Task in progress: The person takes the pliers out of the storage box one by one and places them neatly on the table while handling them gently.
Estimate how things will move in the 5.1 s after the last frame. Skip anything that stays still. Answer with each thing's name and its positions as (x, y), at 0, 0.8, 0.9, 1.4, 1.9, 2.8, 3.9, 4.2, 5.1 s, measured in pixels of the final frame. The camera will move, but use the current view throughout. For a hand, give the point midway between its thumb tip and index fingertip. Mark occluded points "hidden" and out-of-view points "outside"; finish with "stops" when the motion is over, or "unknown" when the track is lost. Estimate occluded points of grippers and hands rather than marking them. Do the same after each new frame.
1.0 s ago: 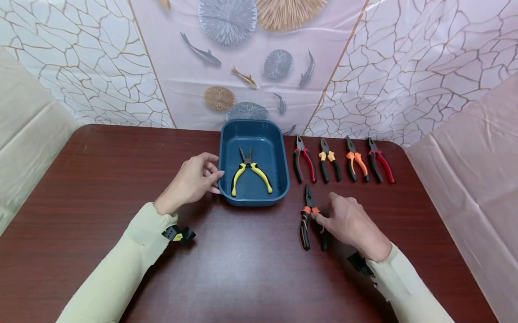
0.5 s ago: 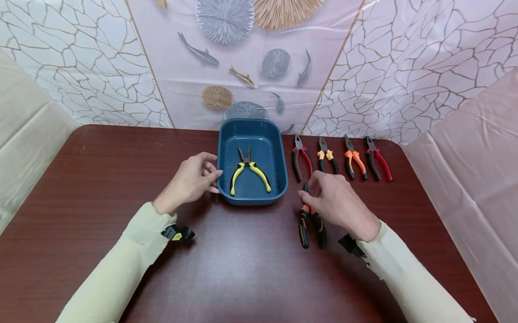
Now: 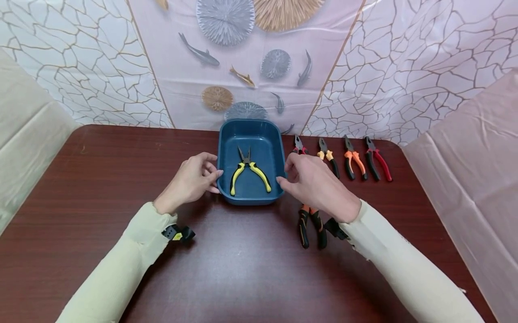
yellow and black long-nose pliers: (246, 165) (246, 165) (246, 165) (246, 165) (247, 165) (245, 160) (269, 147) (280, 149) (322, 166)
right hand: (287, 177) (258, 166) (258, 166) (261, 175) (262, 175) (261, 172) (290, 161) (298, 164) (337, 182)

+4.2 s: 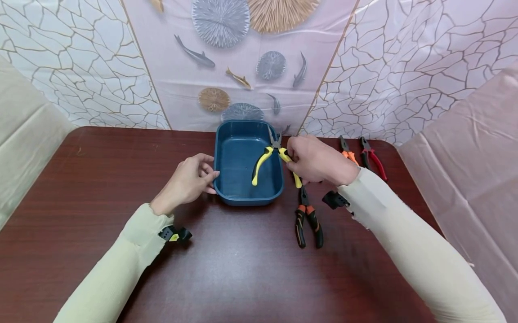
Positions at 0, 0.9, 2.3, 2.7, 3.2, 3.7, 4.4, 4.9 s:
yellow and black long-nose pliers: (276, 150) (318, 167) (342, 204) stops
right hand: (294, 164) (332, 182) (357, 216) (357, 219) (358, 222) (359, 221) (354, 218) (353, 217)

